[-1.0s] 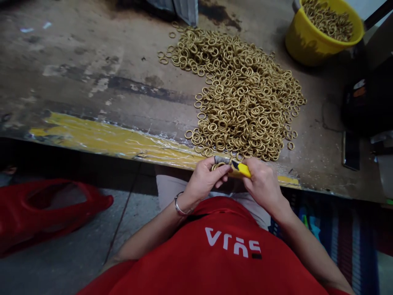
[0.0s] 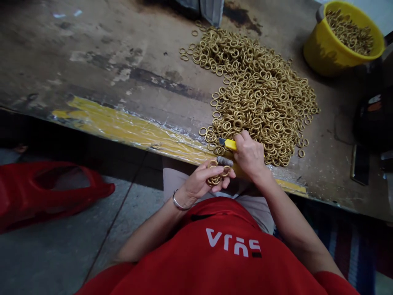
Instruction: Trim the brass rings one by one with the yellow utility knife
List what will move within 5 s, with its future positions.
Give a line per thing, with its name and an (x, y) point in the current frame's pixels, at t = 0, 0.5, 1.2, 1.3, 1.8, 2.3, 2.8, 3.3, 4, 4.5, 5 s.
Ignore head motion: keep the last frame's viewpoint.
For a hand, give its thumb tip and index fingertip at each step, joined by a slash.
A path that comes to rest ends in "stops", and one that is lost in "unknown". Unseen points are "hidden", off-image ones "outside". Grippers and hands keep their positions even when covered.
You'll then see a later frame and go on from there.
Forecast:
yellow utility knife: (230, 144) (260, 161) (255, 183) (254, 180) (261, 165) (254, 162) (278, 185) (254, 183) (259, 163) (250, 182) (261, 167)
handful of brass rings: (214, 178) (222, 172) (236, 178) (239, 180) hidden hidden hidden hidden (224, 174) (230, 185) (237, 199)
brass ring: hidden hidden hidden hidden hidden hidden hidden hidden (242, 166) (242, 172) (255, 199)
left hand: (226, 168)/(231, 173) (242, 168)/(242, 166) (256, 181)/(249, 183) (258, 187)/(251, 189) (233, 199)/(228, 192) (230, 190)/(225, 195) (260, 192)/(253, 194) (258, 201)/(256, 203) (238, 177)/(235, 172) (242, 178)/(237, 179) (251, 201)/(247, 201)
right hand: (238, 146)/(235, 144) (243, 162)/(241, 163) (260, 184)/(252, 179) (263, 180)/(257, 177) (258, 165)/(256, 166) (254, 166)/(252, 166) (261, 187)/(258, 192) (262, 184)/(256, 182) (244, 164)/(246, 169) (248, 182)/(247, 184) (262, 173)/(258, 170)

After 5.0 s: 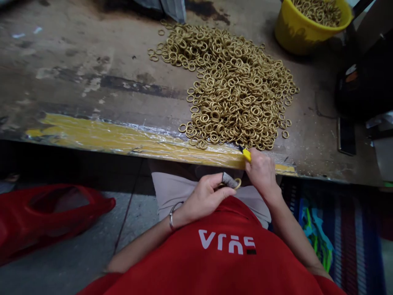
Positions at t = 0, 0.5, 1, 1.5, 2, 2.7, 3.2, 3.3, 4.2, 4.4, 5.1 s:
yellow utility knife: (246, 153) (252, 151) (243, 169) (246, 169) (234, 176) (237, 153) (248, 164) (249, 165) (240, 153) (230, 151) (242, 169)
handful of brass rings: (220, 186) (209, 176) hidden hidden hidden hidden hidden hidden hidden (209, 183) (208, 179)
brass ring: hidden hidden (231, 167) (229, 171) (226, 169) (225, 176) hidden hidden hidden hidden hidden
left hand: (233, 185)/(230, 187) (221, 167)/(223, 171) (227, 171)/(228, 171) (232, 177)/(228, 177) (225, 176)/(224, 176) (226, 179)/(221, 183) (224, 165)/(222, 169) (225, 170)/(223, 176) (230, 180)/(224, 188) (220, 173)/(219, 175) (229, 175)/(228, 177)
right hand: (248, 159)/(245, 157) (242, 151)/(243, 156) (233, 159)/(233, 168) (233, 167)/(228, 168) (241, 179)/(233, 173) (239, 156)/(238, 156) (233, 167)/(234, 173) (233, 168)/(234, 173) (243, 156)/(239, 154) (233, 154)/(233, 153) (228, 165)/(228, 169)

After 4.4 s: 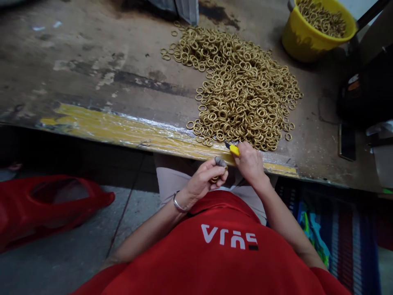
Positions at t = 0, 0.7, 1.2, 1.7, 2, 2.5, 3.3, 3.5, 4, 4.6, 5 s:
yellow utility knife: (234, 150) (247, 167) (233, 170) (241, 143) (254, 147) (251, 157) (246, 165) (239, 170) (247, 152) (261, 146) (256, 156)
handful of brass rings: (214, 179) (214, 174) (213, 171) (213, 171) (214, 171) (220, 175) hidden hidden hidden (221, 168) (223, 171)
left hand: (226, 169)/(224, 171) (235, 171)/(233, 173) (228, 170)/(225, 175) (225, 167)/(221, 171) (223, 158)/(224, 164) (237, 163)/(232, 169) (237, 165)/(232, 169) (236, 166)/(231, 170) (232, 166)/(223, 172) (236, 156)/(232, 158) (239, 158)/(237, 161)
right hand: (237, 153)/(236, 152) (234, 162)/(233, 166) (239, 170)/(235, 168) (248, 147)/(245, 147) (245, 149)/(247, 154) (236, 161)/(233, 159) (239, 165)/(235, 163) (242, 173)/(237, 168) (249, 155)/(246, 150) (247, 145)/(246, 150) (242, 153)/(240, 156)

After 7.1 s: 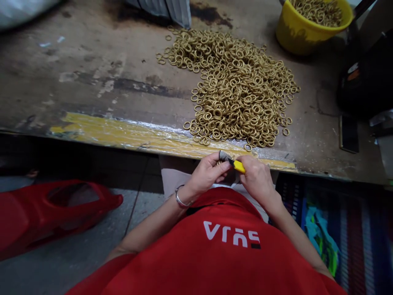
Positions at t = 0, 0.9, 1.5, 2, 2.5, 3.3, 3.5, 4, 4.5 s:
yellow utility knife: (238, 166) (251, 152) (237, 165) (235, 164) (228, 133) (241, 142) (236, 153) (240, 139) (231, 162)
handful of brass rings: (217, 174) (216, 171) (214, 164) (212, 164) (203, 172) (211, 163) (212, 166) (209, 175) (206, 167)
brass ring: hidden hidden hidden hidden hidden (222, 145) (222, 146) (226, 168) hidden
left hand: (233, 163)/(229, 165) (226, 159)/(230, 162) (230, 163)/(226, 164) (226, 165)/(225, 168) (215, 156)/(214, 160) (224, 150)/(224, 151) (227, 153)/(223, 155) (225, 168)/(223, 170) (219, 161)/(217, 164)
right hand: (243, 167)/(236, 164) (236, 150)/(236, 156) (241, 167)/(235, 164) (242, 163)/(238, 161) (229, 136)/(228, 136) (224, 139)/(225, 144) (231, 153)/(226, 151) (245, 148)/(240, 148) (235, 162)/(228, 160)

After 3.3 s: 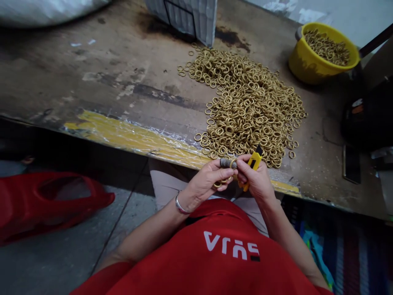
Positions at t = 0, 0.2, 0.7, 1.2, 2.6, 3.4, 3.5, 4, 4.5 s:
yellow utility knife: (253, 164) (246, 173) (249, 158) (238, 180) (244, 170) (245, 151) (240, 145) (244, 150) (250, 159)
handful of brass rings: (222, 182) (223, 185) (219, 194) (215, 184) hidden hidden hidden hidden (216, 176)
brass ring: (234, 165) (234, 166) (237, 190) hidden hidden hidden hidden hidden hidden
brass ring: hidden hidden hidden hidden hidden hidden hidden (226, 155) (229, 164)
left hand: (237, 172)/(235, 170) (240, 175)/(233, 174) (236, 189)/(233, 191) (229, 180)/(226, 181) (230, 173)/(230, 170) (232, 181)/(226, 184) (226, 171)/(221, 174) (222, 151)/(220, 154) (230, 165)/(227, 169)
right hand: (237, 160)/(236, 163) (241, 172)/(235, 170) (253, 168)/(248, 166) (242, 180)/(235, 177) (232, 160)/(235, 168) (242, 152)/(242, 155) (233, 147)/(237, 151) (229, 154)/(232, 159) (233, 164)/(230, 165)

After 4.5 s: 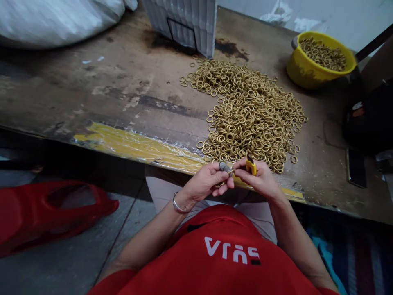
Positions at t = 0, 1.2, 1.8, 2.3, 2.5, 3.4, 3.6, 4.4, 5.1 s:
yellow utility knife: (251, 166) (224, 144) (238, 170) (226, 169) (237, 140) (240, 170) (234, 176) (235, 148) (242, 176)
handful of brass rings: (219, 184) (206, 175) hidden hidden hidden hidden hidden (203, 183) (211, 177)
brass ring: hidden hidden (226, 169) (223, 179) (221, 184) hidden hidden hidden hidden
left hand: (232, 173)/(230, 177) (211, 166)/(212, 169) (226, 171)/(222, 172) (221, 178)/(215, 182) (221, 189)/(216, 193) (223, 172)/(220, 175) (224, 174)/(222, 177) (211, 171)/(210, 174) (227, 176)/(222, 177)
right hand: (235, 171)/(232, 172) (231, 147)/(226, 147) (236, 171)/(228, 165) (237, 164)/(233, 164) (238, 144)/(237, 144) (231, 170)/(233, 178) (239, 179)/(233, 177) (234, 150)/(236, 154) (239, 177)/(232, 173)

